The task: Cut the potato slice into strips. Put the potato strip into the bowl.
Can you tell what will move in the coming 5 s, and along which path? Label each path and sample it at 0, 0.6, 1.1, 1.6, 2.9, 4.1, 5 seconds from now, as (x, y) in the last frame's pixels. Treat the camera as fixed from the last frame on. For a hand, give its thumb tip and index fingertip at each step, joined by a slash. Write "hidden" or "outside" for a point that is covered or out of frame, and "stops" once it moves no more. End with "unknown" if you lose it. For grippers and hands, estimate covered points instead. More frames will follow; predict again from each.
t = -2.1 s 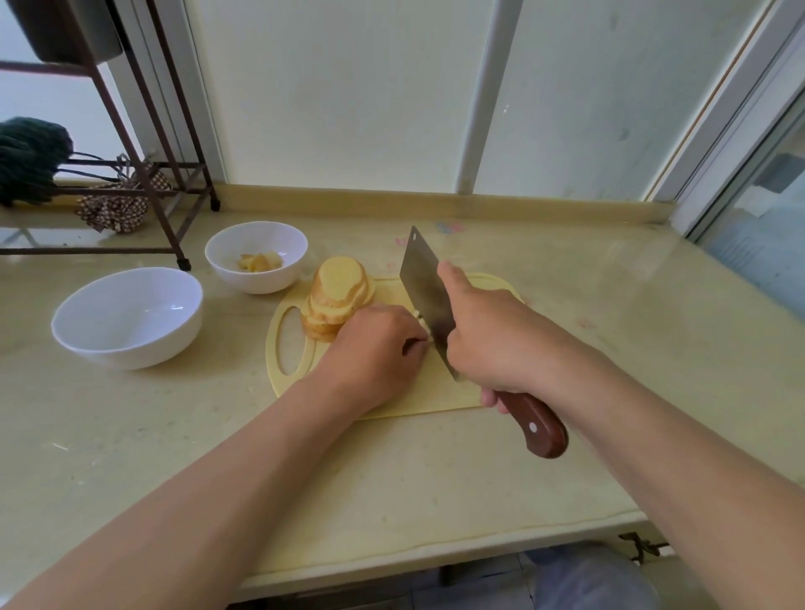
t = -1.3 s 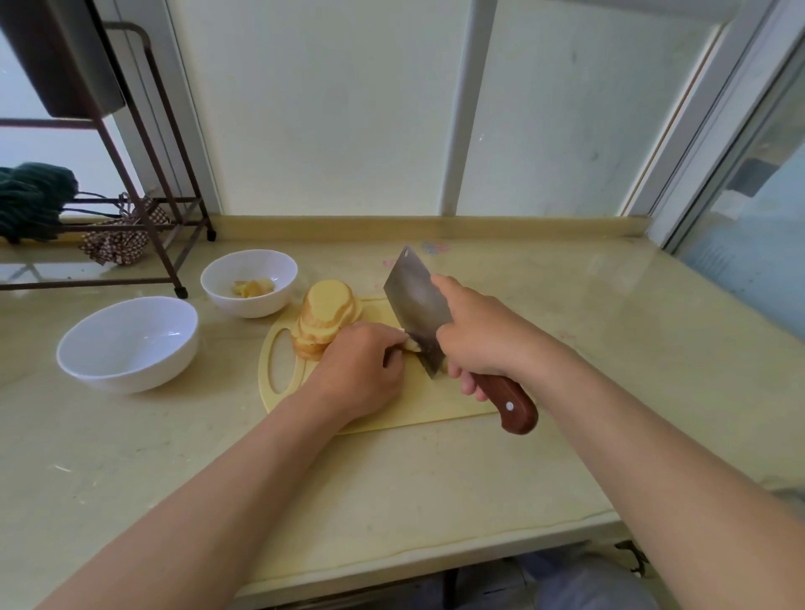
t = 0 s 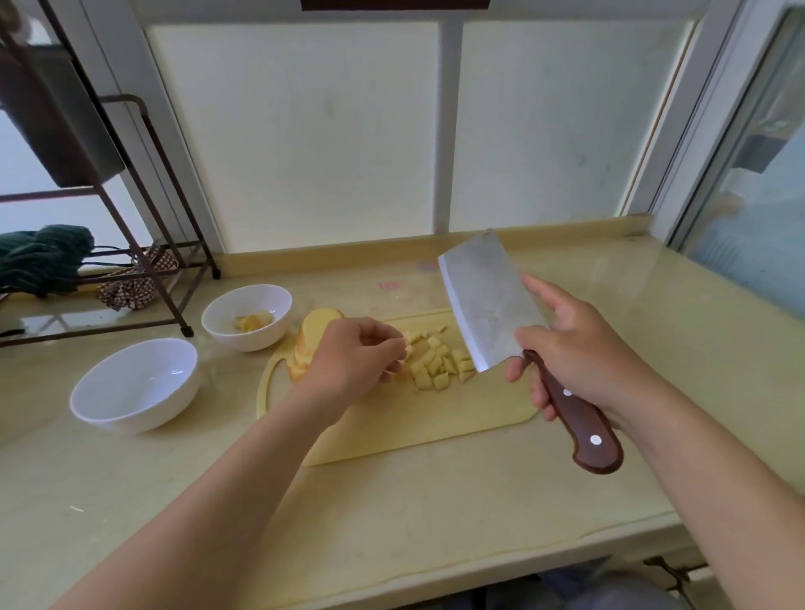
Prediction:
cleaver with brown wooden handle: (501, 317) (522, 375) (494, 380) (493, 382) (498, 380) (287, 298) (301, 306)
bunch of chopped potato pieces: (435, 360) (465, 363) (463, 351) (463, 354) hidden hidden (244, 324)
left hand: (398, 342)/(400, 343) (457, 343)/(438, 315) (481, 345)/(464, 326) (469, 351)/(471, 345) (479, 348)/(472, 373) (296, 268)/(290, 290) (248, 294)/(259, 293)
right hand: (525, 335)/(509, 261) (544, 390)/(523, 340) (511, 391)/(482, 344) (510, 397)/(489, 342) (503, 386)/(512, 402) (310, 307)/(305, 301) (337, 304)/(335, 297)

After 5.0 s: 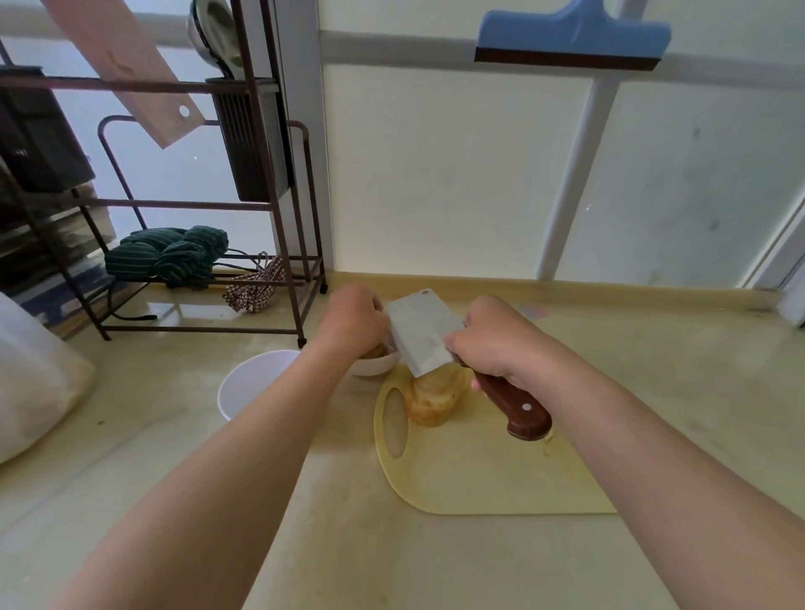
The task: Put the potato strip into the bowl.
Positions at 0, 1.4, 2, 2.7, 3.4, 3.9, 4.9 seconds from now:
cleaver with brown wooden handle: (435, 342) (616, 463) (611, 464) (601, 466) (560, 476) (564, 430) (496, 349)
left hand: (371, 318)/(381, 319) (574, 384)/(595, 418) (553, 429)/(560, 394) (474, 409)/(508, 389) (481, 421)/(496, 411) (524, 389)/(512, 412) (416, 327)/(417, 318)
right hand: (469, 345)/(474, 340) (625, 466)/(646, 485) (627, 469)/(644, 491) (624, 470)/(636, 485) (583, 478)/(587, 487) (580, 431)/(583, 438) (521, 362)/(519, 370)

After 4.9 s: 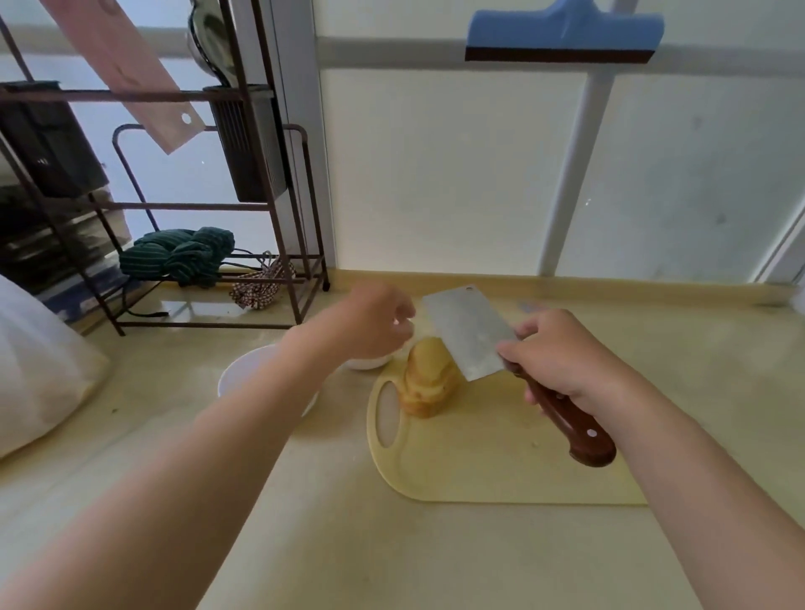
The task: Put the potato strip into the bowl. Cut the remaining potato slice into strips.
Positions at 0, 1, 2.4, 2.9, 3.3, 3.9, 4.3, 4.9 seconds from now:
cleaver with brown wooden handle: (484, 342) (547, 358) (587, 357) (579, 367) stops
oval potato slice: (429, 358) (463, 358) (539, 402) stops
left hand: (407, 321)/(410, 313) (460, 362)/(457, 342) (545, 424)/(532, 388) (544, 435)/(539, 390) (520, 436)/(511, 427) (515, 410)/(508, 412) (482, 372)/(478, 378) (397, 320)/(395, 322)
right hand: (510, 355)/(506, 362) (567, 374)/(564, 381) (600, 375)/(598, 383) (600, 386)/(597, 391) (600, 385)/(596, 391) (595, 382)/(593, 388) stops

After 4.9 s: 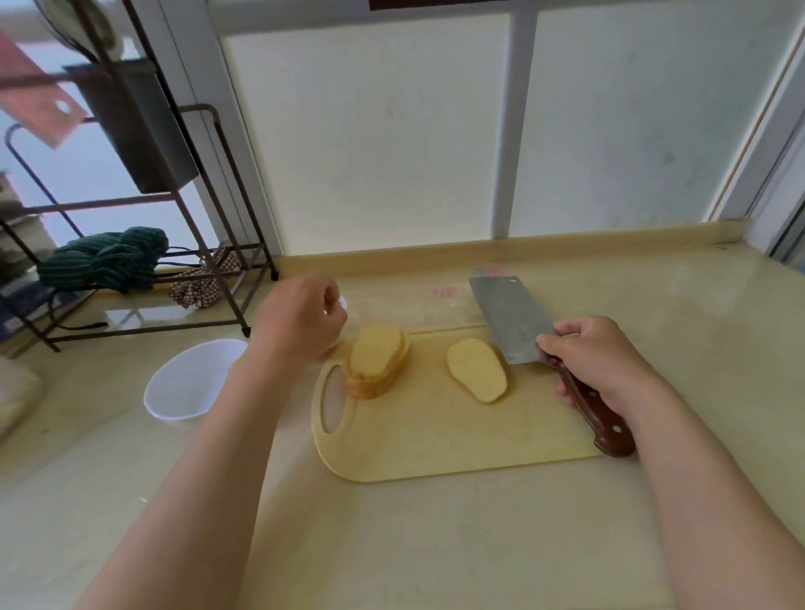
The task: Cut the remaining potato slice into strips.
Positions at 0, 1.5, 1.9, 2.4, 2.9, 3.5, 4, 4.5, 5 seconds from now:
cleaver with brown wooden handle: (523, 331) (526, 332) (526, 332) (537, 351) (530, 359) (522, 351) stops
oval potato slice: (477, 369) (477, 369) (477, 369) (487, 370) (500, 378) stops
left hand: (334, 301)/(333, 304) (416, 330)/(412, 317) (458, 368)/(461, 350) (500, 399)/(486, 358) (516, 413)/(501, 375) (509, 404)/(503, 368) (473, 391)/(487, 384) (480, 420)/(493, 426) (480, 419)/(498, 415)
right hand: (541, 341)/(541, 346) (548, 347)/(548, 353) (550, 350)/(552, 353) (574, 368)/(562, 358) (555, 371)/(534, 335) (551, 371)/(508, 288) (553, 368)/(516, 287) stops

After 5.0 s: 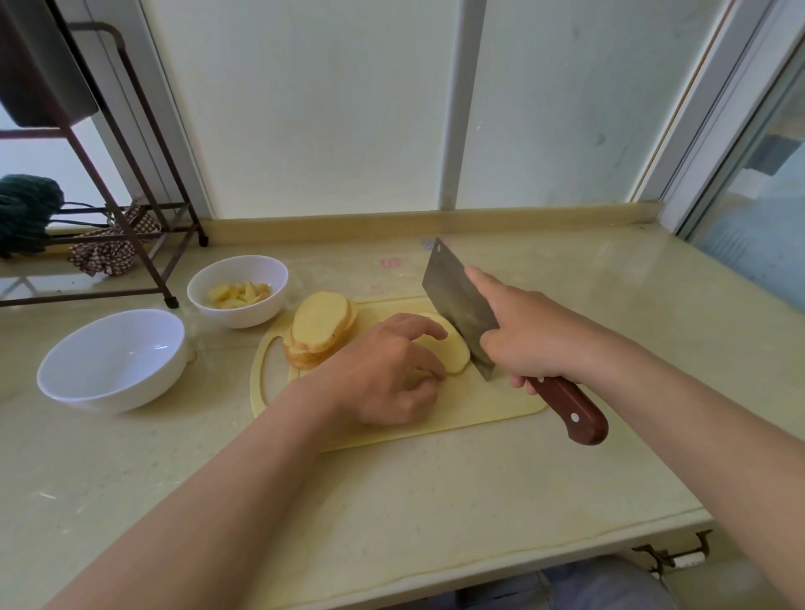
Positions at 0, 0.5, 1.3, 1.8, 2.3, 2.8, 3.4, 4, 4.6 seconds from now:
cleaver with brown wooden handle: (469, 316) (468, 318) (473, 330) (487, 344) (448, 307) (475, 325) (464, 325) (472, 342) (457, 327)
oval potato slice: (447, 346) (450, 342) (455, 360) (455, 360) (456, 361) (453, 354) (453, 360) stops
left hand: (428, 385)/(445, 381) (438, 372)/(451, 363) (450, 369)/(453, 354) (451, 366)/(449, 360) (450, 368)/(460, 357) (451, 365)/(442, 363) (451, 364)/(445, 358) (450, 366)/(448, 358) (448, 364)/(441, 362)
right hand: (497, 333)/(464, 254) (497, 337)/(462, 258) (502, 346)/(457, 263) (515, 367)/(470, 280) (475, 327)/(435, 255) (507, 343)/(460, 266) (492, 342)/(445, 263) (501, 368)/(453, 281) (489, 348)/(441, 272)

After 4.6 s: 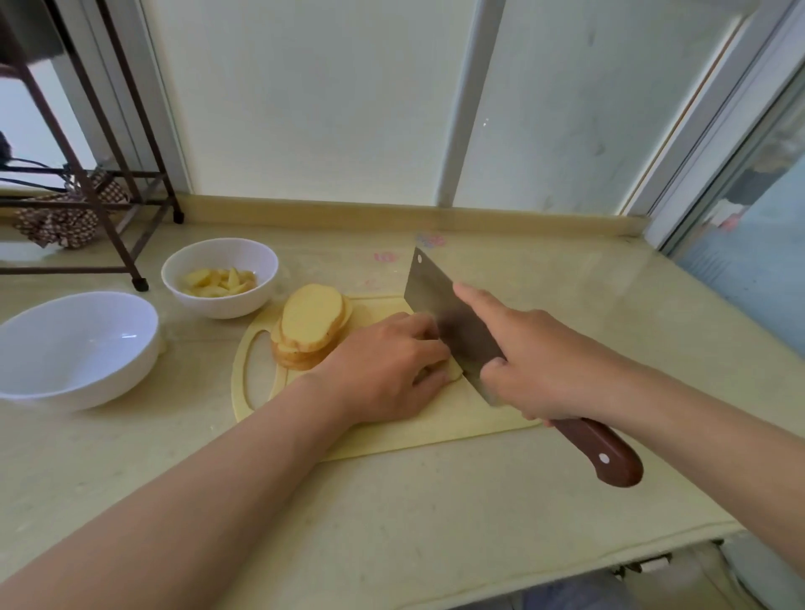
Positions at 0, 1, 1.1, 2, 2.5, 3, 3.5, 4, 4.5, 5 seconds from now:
cleaver with brown wooden handle: (463, 333) (468, 341) (470, 344) (449, 332) (451, 333) (453, 331) (449, 335) (458, 349) (452, 345) (446, 341)
oval potato slice: (452, 369) (450, 373) (450, 373) (441, 367) (434, 359) (435, 357) (435, 364) (434, 366) (432, 367) (427, 365)
left hand: (449, 371)/(439, 368) (449, 371)/(433, 368) (450, 370)/(434, 369) (444, 363)/(431, 369) (433, 359)/(418, 363) (427, 357)/(414, 365) (429, 355)/(417, 359) (429, 354)/(419, 358) (430, 354)/(418, 358) (425, 352)/(409, 360)
right hand: (496, 358)/(449, 274) (503, 361)/(452, 274) (504, 364)/(453, 275) (481, 357)/(436, 267) (485, 356)/(438, 268) (486, 349)/(437, 265) (484, 352)/(436, 267) (492, 368)/(442, 280) (488, 366)/(435, 281) (483, 362)/(430, 275)

